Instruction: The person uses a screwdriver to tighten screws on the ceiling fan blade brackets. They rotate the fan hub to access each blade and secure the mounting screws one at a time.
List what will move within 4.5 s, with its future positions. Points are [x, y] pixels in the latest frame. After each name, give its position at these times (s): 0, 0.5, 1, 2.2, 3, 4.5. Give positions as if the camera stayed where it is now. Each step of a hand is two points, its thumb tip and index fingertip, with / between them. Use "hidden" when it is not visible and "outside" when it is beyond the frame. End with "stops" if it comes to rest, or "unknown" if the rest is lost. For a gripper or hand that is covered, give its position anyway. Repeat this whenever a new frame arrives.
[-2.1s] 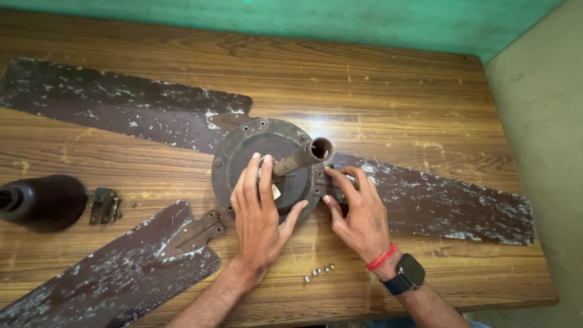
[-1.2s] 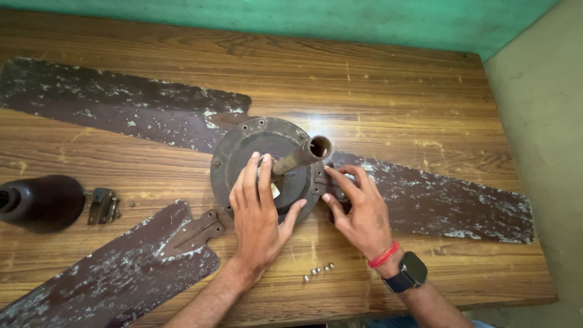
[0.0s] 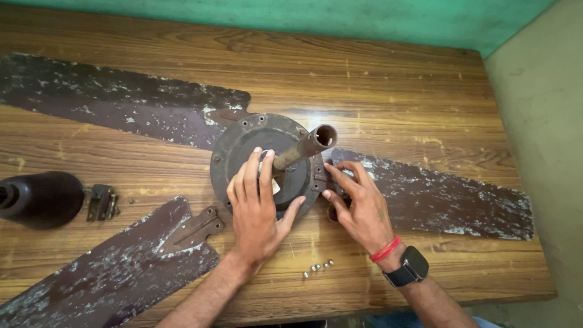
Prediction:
small silver screw: [331, 262] [331, 262] [331, 261] [325, 167] hidden hidden
left hand: [302, 199]/[268, 155] [302, 199]/[268, 155] [302, 198]/[267, 152] [314, 229]/[313, 192] [296, 223]/[312, 190] [293, 221]/[307, 188]
right hand: [325, 193]/[327, 165] [325, 196]/[332, 164] [340, 269]/[330, 252] [330, 174]/[326, 161] [327, 192]/[329, 167] [324, 195]/[324, 166]

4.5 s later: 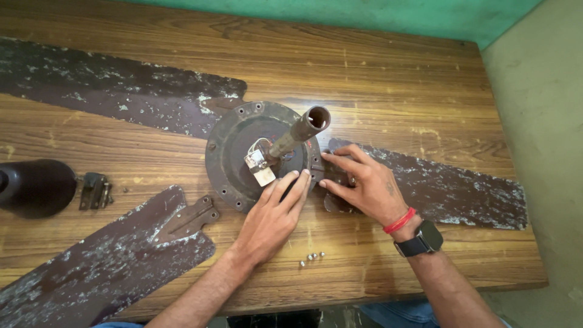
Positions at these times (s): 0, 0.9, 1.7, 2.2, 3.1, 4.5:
right hand: [322, 185]/[323, 155] [323, 185]/[322, 155] [323, 185]/[321, 156] [323, 185]/[321, 157] [330, 166]/[324, 151] [320, 166]/[318, 155]

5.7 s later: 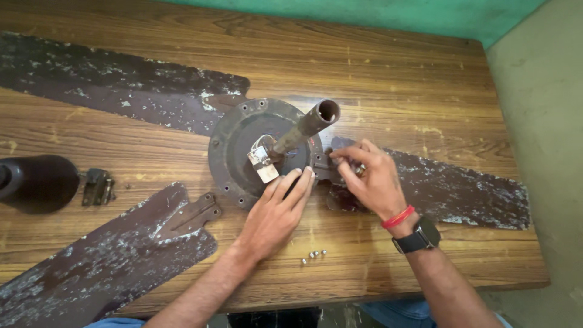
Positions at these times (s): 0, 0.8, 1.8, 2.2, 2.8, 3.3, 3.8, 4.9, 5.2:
right hand: [340, 160]/[334, 153] [322, 181]/[330, 155] [322, 182]/[329, 156] [324, 181]/[329, 155] [323, 181]/[328, 153] [322, 182]/[328, 154] [322, 183]/[329, 155] [323, 181]/[328, 155] [333, 165]/[330, 149]

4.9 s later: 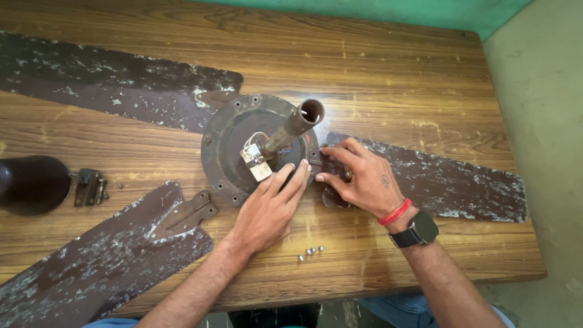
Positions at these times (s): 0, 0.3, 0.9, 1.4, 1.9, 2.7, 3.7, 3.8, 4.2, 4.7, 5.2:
yellow screwdriver: hidden hidden hidden hidden hidden hidden [374, 155] [373, 151] [361, 151] [350, 145] [355, 141]
small silver screw: hidden [326, 153] [318, 154] [314, 153] [313, 154] [312, 153] hidden hidden hidden hidden hidden
right hand: [318, 177]/[323, 151] [328, 161]/[324, 145] [324, 159]/[321, 149] [322, 159]/[319, 150] [322, 161]/[315, 150] [314, 157]/[317, 146] [374, 140]/[365, 111] [378, 143]/[374, 109] [367, 139]/[371, 117] [361, 146]/[365, 115] [357, 144]/[379, 111]

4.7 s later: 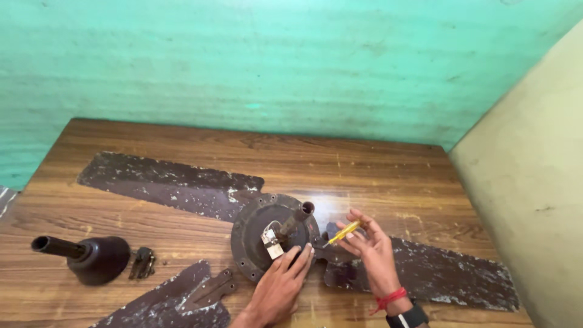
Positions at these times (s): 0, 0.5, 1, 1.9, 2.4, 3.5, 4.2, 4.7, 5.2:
yellow screwdriver: [342, 234] [344, 230] [345, 230] [330, 233] stops
right hand: [350, 234]/[351, 211] [345, 232]/[359, 208] [345, 235]/[359, 208] [333, 241]/[336, 220] [333, 242]/[332, 223] [331, 243]/[333, 233] stops

